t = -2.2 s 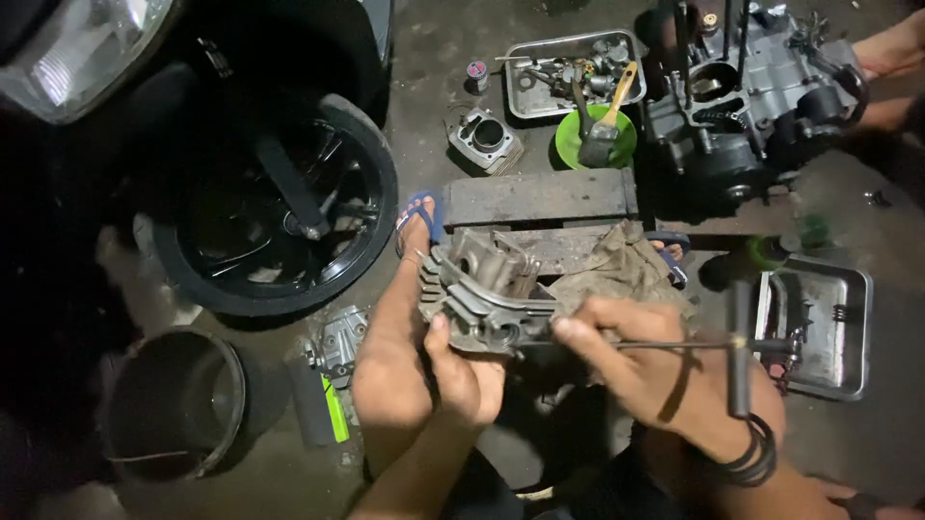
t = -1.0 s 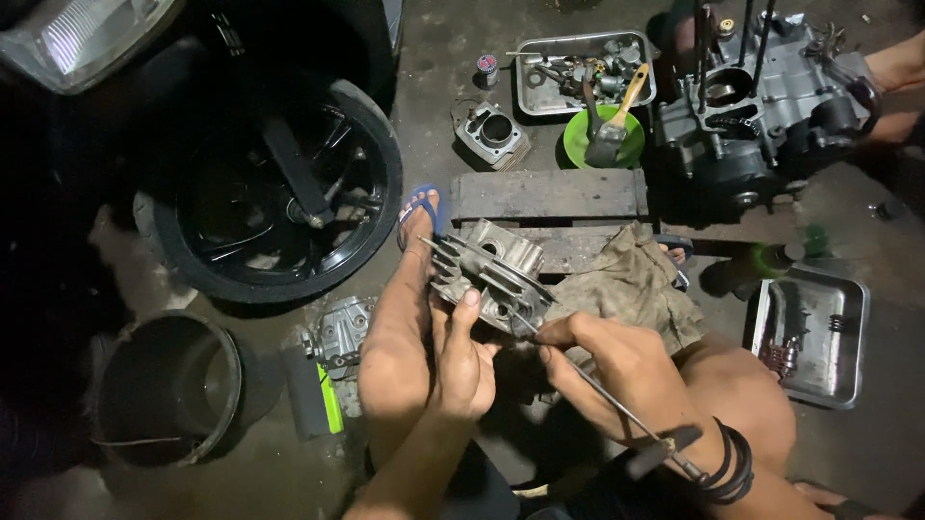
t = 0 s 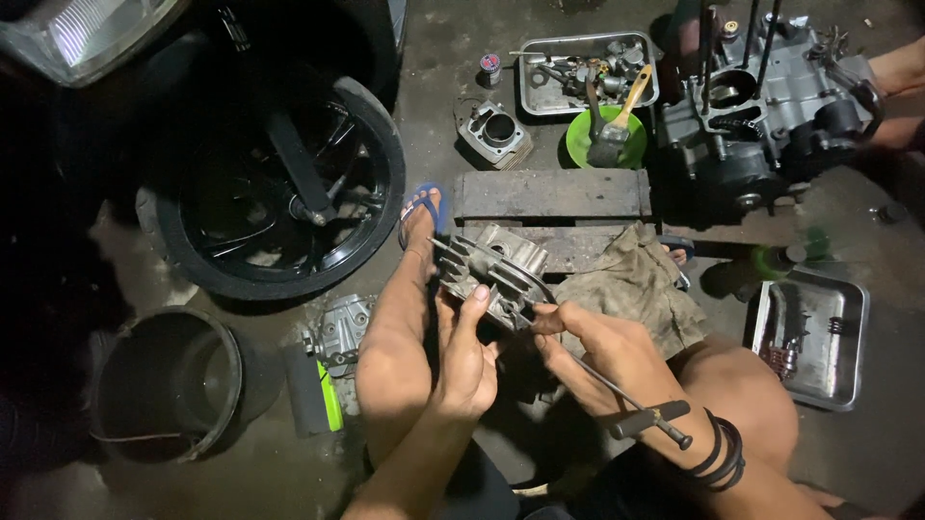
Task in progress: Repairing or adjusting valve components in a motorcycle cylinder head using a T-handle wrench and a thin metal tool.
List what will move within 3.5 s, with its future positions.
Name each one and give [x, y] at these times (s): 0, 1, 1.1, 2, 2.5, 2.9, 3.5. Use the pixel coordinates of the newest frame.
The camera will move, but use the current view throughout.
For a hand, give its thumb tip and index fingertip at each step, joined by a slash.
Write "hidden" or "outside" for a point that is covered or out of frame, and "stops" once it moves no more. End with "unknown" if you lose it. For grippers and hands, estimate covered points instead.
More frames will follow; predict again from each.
finned metal cylinder head: [494, 279] [496, 279] [497, 279] [498, 282] [499, 284] [504, 286] [516, 288]
T-handle wrench: [607, 383] [616, 368] [616, 368] [628, 360] [634, 360] [652, 363] [710, 361]
left hand: [479, 300]/[460, 262] [495, 281]/[465, 258] [498, 280]/[465, 256] [497, 288]/[460, 263] [495, 290]/[465, 263] [495, 293]/[468, 262] [516, 312]/[476, 268]
right hand: [551, 351]/[547, 337] [545, 337]/[543, 337] [549, 335]/[545, 338] [555, 335]/[548, 340] [559, 337]/[550, 342] [576, 342]/[565, 339] [655, 321]/[667, 303]

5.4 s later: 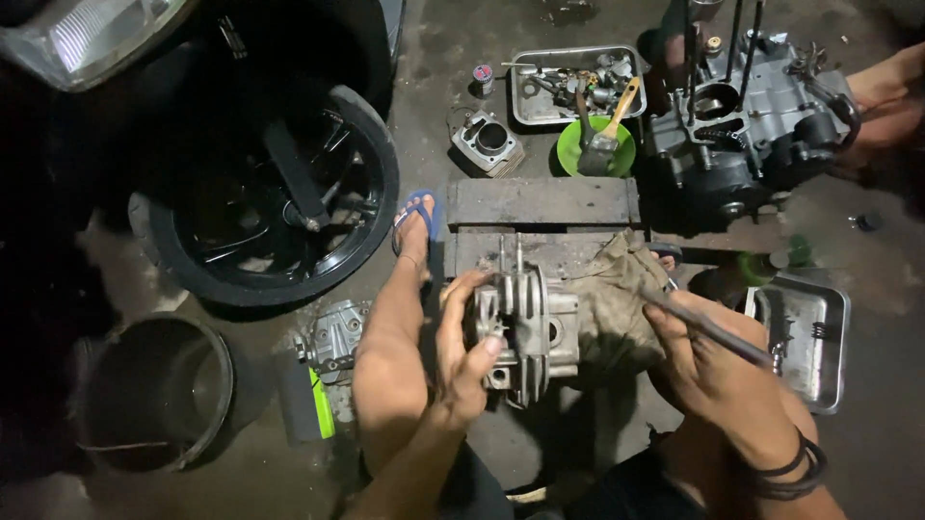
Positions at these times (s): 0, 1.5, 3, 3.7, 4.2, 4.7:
finned metal cylinder head: [520, 332] [486, 309] [499, 327] [509, 339] [516, 338] [516, 327]
T-handle wrench: [704, 329] [563, 338] [506, 391] [518, 399] [540, 408] [547, 408]
left hand: [488, 344]/[487, 270] [471, 357]/[434, 286] [427, 258]/[475, 274] [450, 329]/[480, 275] [467, 344]/[488, 279] [480, 357]/[482, 281]
right hand: [653, 315]/[654, 317] [565, 343]/[554, 338] [544, 381]/[544, 314] [538, 397]/[562, 367] [558, 380]/[538, 332] [561, 372]/[554, 299]

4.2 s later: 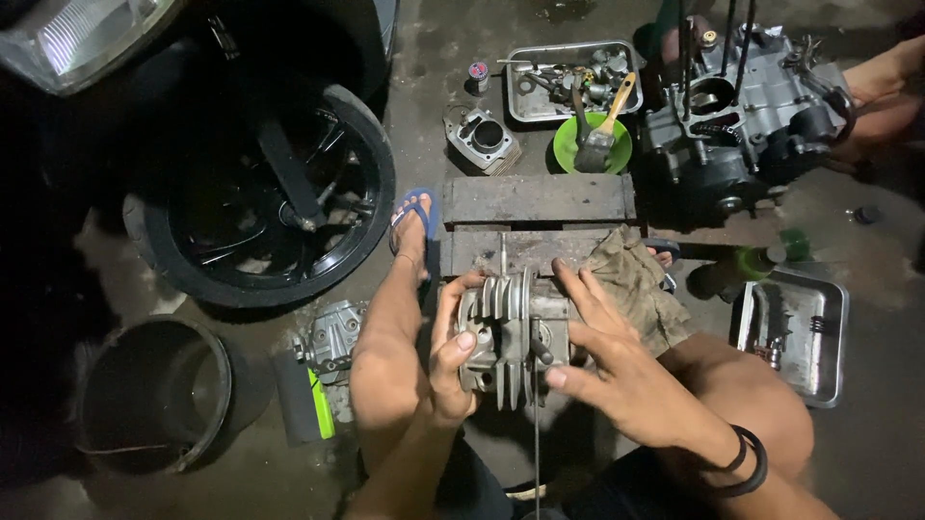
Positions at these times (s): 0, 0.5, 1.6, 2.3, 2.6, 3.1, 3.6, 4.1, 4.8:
finned metal cylinder head: [512, 335] [512, 324] [501, 323] [509, 326] [497, 322] [492, 319] [500, 315] [540, 326] [543, 321]
T-handle wrench: [536, 404] [544, 405] [541, 389] [641, 326] [814, 263] [730, 289] [670, 285] [681, 288] [740, 271]
left hand: [463, 342]/[483, 276] [475, 355]/[477, 278] [471, 356]/[461, 280] [474, 353]/[470, 276] [433, 326]/[454, 280] [430, 323]/[454, 278] [457, 314]/[461, 272] [528, 327]/[512, 282] [529, 306]/[521, 264]
right hand: [555, 376]/[534, 328] [558, 369]/[550, 295] [530, 376]/[572, 313] [639, 329]/[657, 300] [791, 261]/[908, 213] [714, 283]/[802, 242] [658, 298]/[712, 246] [671, 292]/[737, 253] [772, 287]/[810, 267]

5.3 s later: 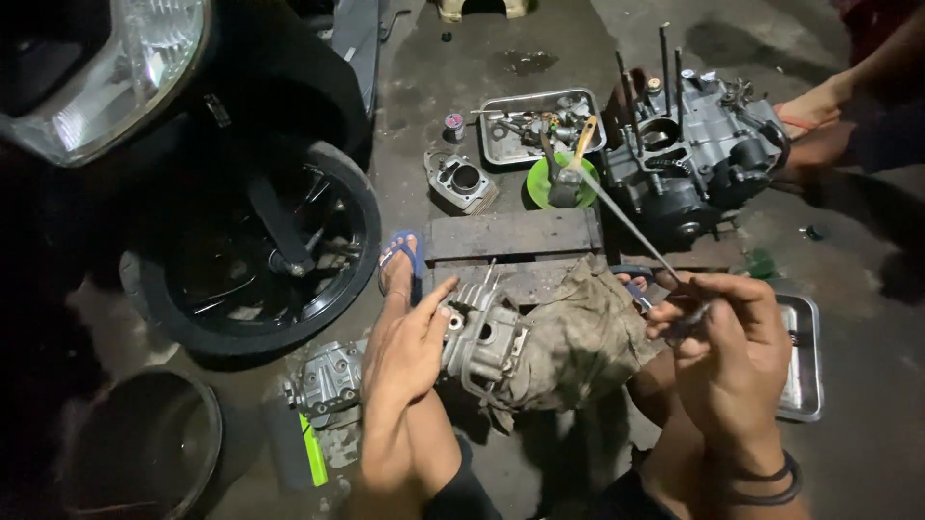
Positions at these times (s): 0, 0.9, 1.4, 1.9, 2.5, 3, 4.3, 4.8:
T-handle wrench: [653, 253] [588, 342] [565, 348] [560, 344] [555, 344] [556, 318] [566, 298] [584, 310]
left hand: [443, 316]/[452, 282] [452, 314]/[437, 294] [456, 313]/[442, 296] [460, 312]/[447, 296] [462, 317]/[444, 296] [473, 334]/[471, 290] [483, 331]/[472, 282] [492, 333]/[479, 282]
right hand: [712, 311]/[711, 276] [604, 345]/[620, 297] [585, 353]/[587, 305] [583, 346]/[577, 299] [567, 344]/[564, 299] [556, 325]/[569, 305] [526, 299]/[517, 306] [526, 311]/[511, 305]

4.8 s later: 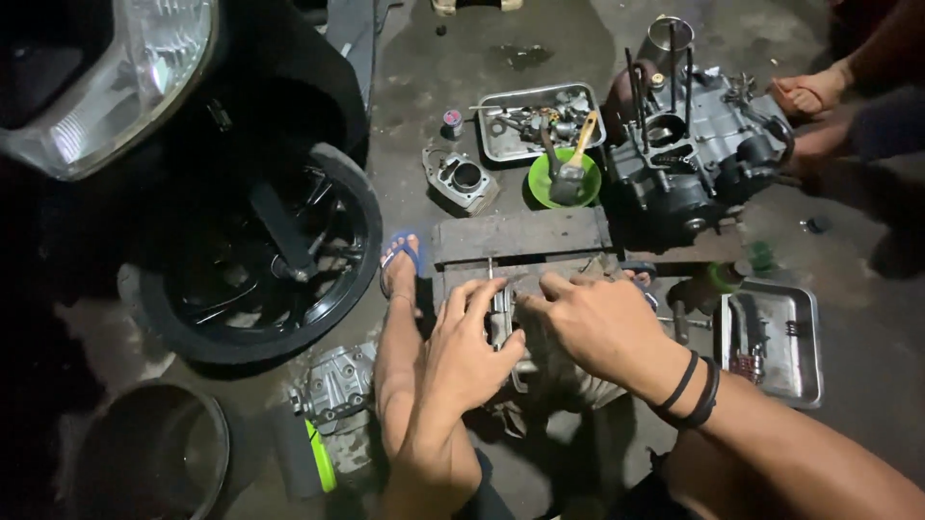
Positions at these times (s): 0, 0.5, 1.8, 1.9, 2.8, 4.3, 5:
left hand: [520, 336]/[504, 282] [510, 339]/[506, 286] [520, 334]/[513, 284] [520, 334]/[514, 284] [506, 299]/[512, 287] stops
right hand: [554, 312]/[538, 305] [542, 305]/[538, 306] [573, 317]/[536, 300] [570, 316]/[535, 302] [563, 315]/[540, 309] stops

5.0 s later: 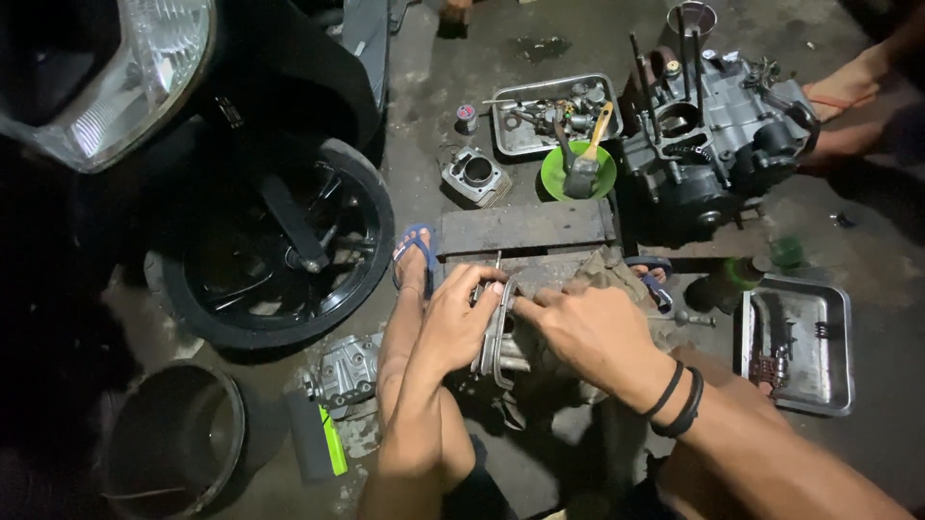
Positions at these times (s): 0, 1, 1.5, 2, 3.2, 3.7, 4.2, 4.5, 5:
T-handle wrench: [614, 311] [573, 272] [591, 256] [633, 265] [582, 331] [582, 330] stops
left hand: [498, 291]/[506, 281] [458, 281]/[475, 269] [462, 283]/[476, 271] [471, 287]/[484, 277] [480, 285]/[490, 277] stops
right hand: [554, 301]/[530, 301] [589, 251]/[571, 234] [619, 233]/[616, 216] [575, 252]/[570, 257] [516, 311]/[520, 319] stops

